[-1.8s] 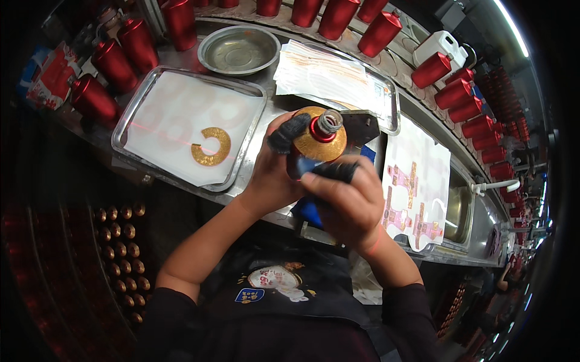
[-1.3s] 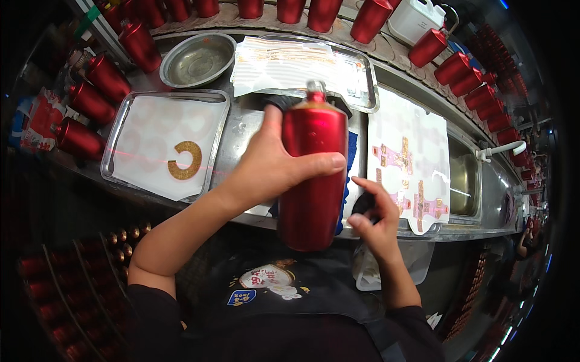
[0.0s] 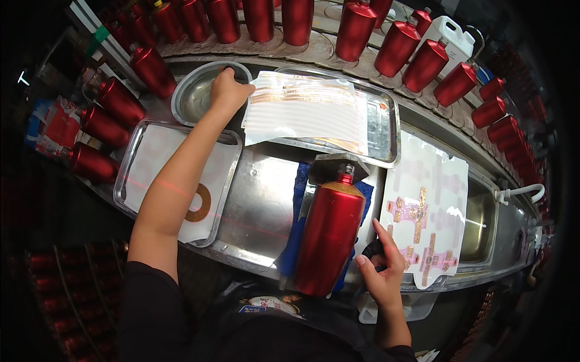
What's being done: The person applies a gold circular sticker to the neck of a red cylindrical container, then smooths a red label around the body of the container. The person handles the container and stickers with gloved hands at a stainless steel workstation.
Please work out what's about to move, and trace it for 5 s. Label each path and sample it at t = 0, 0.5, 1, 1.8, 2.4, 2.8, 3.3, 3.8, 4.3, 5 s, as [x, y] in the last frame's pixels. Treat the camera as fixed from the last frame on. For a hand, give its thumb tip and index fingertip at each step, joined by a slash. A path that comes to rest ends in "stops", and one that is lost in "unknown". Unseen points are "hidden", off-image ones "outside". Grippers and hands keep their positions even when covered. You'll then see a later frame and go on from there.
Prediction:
blue plastic scraper: hidden [407, 246] [424, 288] [352, 319] [356, 315] [356, 315] [353, 317] hidden hidden hidden
thin gold decal strip: hidden hidden [405, 236] [322, 278] [327, 279] [333, 280] [325, 278] [329, 280] [325, 281] [324, 280]
left hand: [250, 89]/[234, 83] [351, 72]/[342, 49] [397, 226]/[399, 185] [300, 269]/[289, 241] [312, 284]/[295, 225] [318, 278]/[297, 225] [301, 269]/[290, 220] [314, 276]/[298, 228] [307, 275]/[297, 238] [291, 288]/[298, 266]
right hand: [356, 260]/[376, 221] [416, 209]/[424, 176] [407, 251]/[408, 243] [340, 284]/[347, 287] [347, 281]/[351, 285] [350, 281]/[354, 285] [346, 285]/[351, 289] stops

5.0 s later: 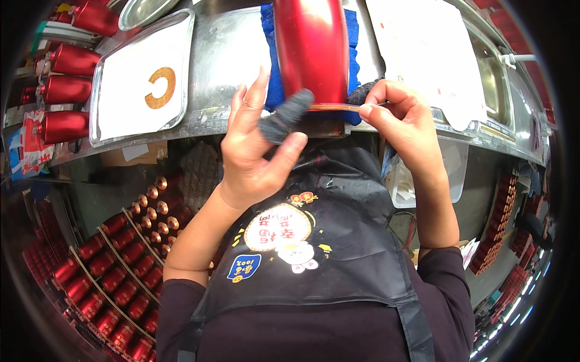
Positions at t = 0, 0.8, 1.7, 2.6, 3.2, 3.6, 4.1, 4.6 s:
blue plastic scraper: hidden [379, 154] [389, 164] [382, 153] [392, 159] [391, 160] [390, 161] [391, 152]
thin gold decal strip: [333, 107] [336, 106] [322, 108] [323, 105] [327, 107] [338, 105] [321, 108] [330, 106]
left hand: [294, 133]/[291, 95] [294, 135]/[299, 114] [289, 137]/[286, 102] [315, 123]/[317, 107] [284, 134]/[286, 105] [304, 122]/[320, 106] [299, 134]/[289, 91] [291, 133]/[294, 110]
right hand: [361, 108]/[370, 115] [355, 106]/[362, 113] [357, 115]/[365, 118] [350, 108]/[357, 111] [364, 111]/[368, 116] [355, 107]/[360, 111] [356, 113]/[362, 117] [361, 110]/[366, 114]

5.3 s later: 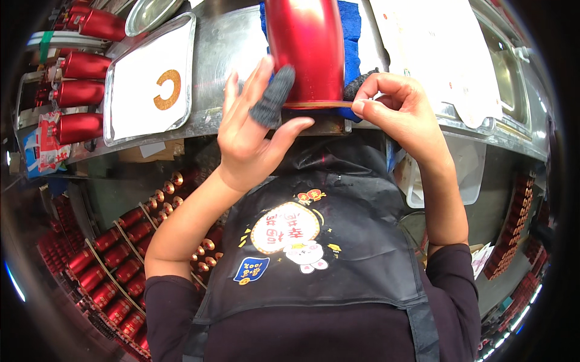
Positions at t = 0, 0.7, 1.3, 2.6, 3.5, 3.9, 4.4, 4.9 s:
blue plastic scraper: [391, 156] [391, 156] [391, 156] [386, 155] [349, 169] [348, 163] [339, 174] [330, 164]
thin gold decal strip: [318, 104] [344, 101] [323, 105] [327, 103] [307, 106] [316, 105] [312, 104] [324, 105]
left hand: [301, 123]/[289, 82] [314, 121]/[319, 107] [293, 131]/[287, 101] [293, 131]/[296, 108] [291, 138]/[282, 106] [300, 135]/[300, 111] [305, 111]/[284, 66] [292, 135]/[284, 108]
right hand: [355, 107]/[361, 111] [362, 104]/[366, 109] [359, 106]/[362, 111] [356, 103]/[361, 109] [328, 109]/[349, 99] [328, 101]/[350, 95] [329, 117]/[345, 93] [311, 99]/[345, 78]

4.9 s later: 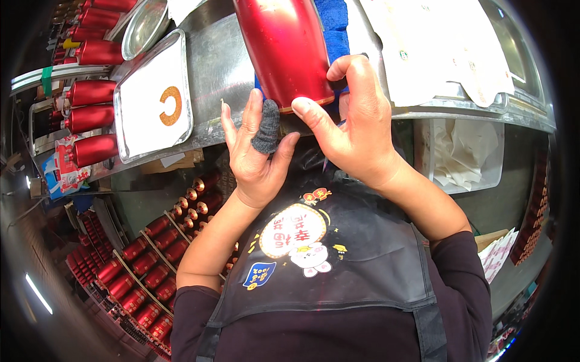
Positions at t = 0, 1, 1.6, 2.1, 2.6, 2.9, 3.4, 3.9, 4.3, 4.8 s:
red metallic bottle: [285, 49] [282, 46] [290, 39] [281, 35] [290, 30] [293, 25] [285, 30] [278, 31] [276, 32] [287, 33]
blue plastic scraper: [326, 165] [335, 154] [340, 153] [318, 172] [347, 181] hidden hidden hidden hidden hidden
thin gold decal strip: [317, 102] [310, 102] [293, 104] [299, 102] [306, 100] [305, 102] [301, 100] [297, 98] [294, 97] [305, 101]
left hand: [293, 136]/[279, 111] [290, 130]/[283, 105] [298, 123]/[298, 102] [290, 126]/[288, 106] [301, 98]/[281, 56] [310, 94]/[280, 50] [285, 90]/[244, 56] [285, 92]/[257, 49] [285, 90]/[250, 49] [306, 100]/[253, 52]
right hand: [300, 99]/[331, 72] [323, 91]/[332, 75] [329, 89]/[333, 74] [336, 128]/[325, 113] [344, 125]/[336, 108] [347, 127]/[331, 116] [296, 136]/[294, 126] [314, 131]/[305, 116] [323, 125]/[320, 113] [338, 125]/[331, 113]

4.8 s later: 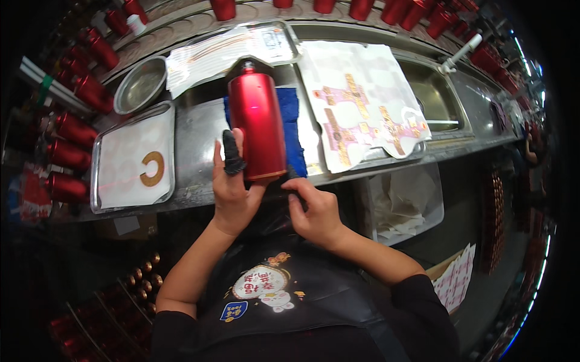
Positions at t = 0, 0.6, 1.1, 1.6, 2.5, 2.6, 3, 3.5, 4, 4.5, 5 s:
blue plastic scraper: hidden hidden [378, 140] [384, 123] [363, 64] [364, 62] [362, 68] [384, 77] [336, 105] [325, 121] [321, 162]
thin gold decal strip: [268, 176] [259, 181] [266, 183] [267, 188] [269, 192] [269, 192] [272, 191] [265, 174] [265, 174] [265, 174] [269, 172]
gold-lettered label decal: [344, 95] [344, 95] [344, 95] [357, 92] [355, 79] [352, 76] [339, 62] [334, 68] [284, 128] [270, 131] [262, 126]
left hand: [267, 177]/[234, 136] [266, 180]/[229, 140] [269, 196]/[225, 144] [267, 207]/[220, 149] [257, 205]/[209, 149] [257, 205]/[211, 150] [280, 208]/[233, 142] [248, 154]/[221, 124] [248, 163]/[235, 136] [227, 155]/[210, 130] [265, 160]/[249, 110]
right hand: [292, 194]/[286, 185] [286, 210]/[275, 198] [359, 109]/[355, 93] [364, 95]/[368, 90] [338, 56]/[340, 51] [340, 52]/[343, 51] [346, 47]/[347, 44] [349, 41]/[349, 36] [282, 82]/[284, 77] [289, 86]/[289, 69] [303, 166]/[298, 142]

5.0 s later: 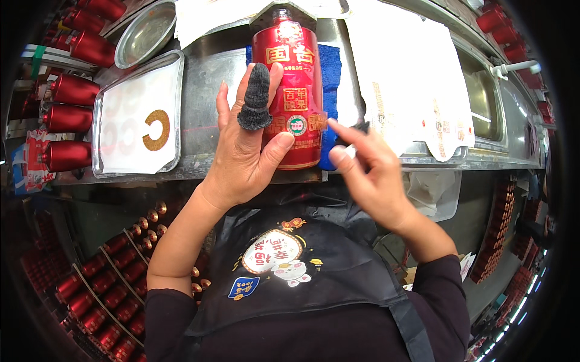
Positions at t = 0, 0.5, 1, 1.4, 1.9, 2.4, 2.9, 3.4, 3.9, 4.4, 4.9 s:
blue plastic scraper: [357, 149] [341, 198] hidden hidden hidden hidden hidden hidden hidden hidden hidden
gold-lettered label decal: [294, 96] [293, 101] [296, 104] [297, 98] [284, 94] [282, 89] [297, 98] [298, 102] stops
left hand: [292, 138]/[279, 75] [290, 134]/[284, 81] [290, 133]/[285, 78] [292, 132]/[282, 73] [272, 140]/[243, 83] [277, 141]/[257, 84] [294, 142]/[278, 78] [296, 144]/[284, 78] [296, 143]/[285, 76] [295, 143]/[283, 74] [276, 123]/[248, 65]
right hand: [335, 149]/[334, 117] [321, 143]/[330, 114] [318, 128]/[327, 71] [302, 124]/[304, 63] [299, 134]/[300, 73] [291, 130]/[289, 66] [306, 131]/[309, 63] [303, 140]/[302, 69] [301, 136]/[299, 68] [303, 128]/[303, 61] [312, 125]/[317, 61]

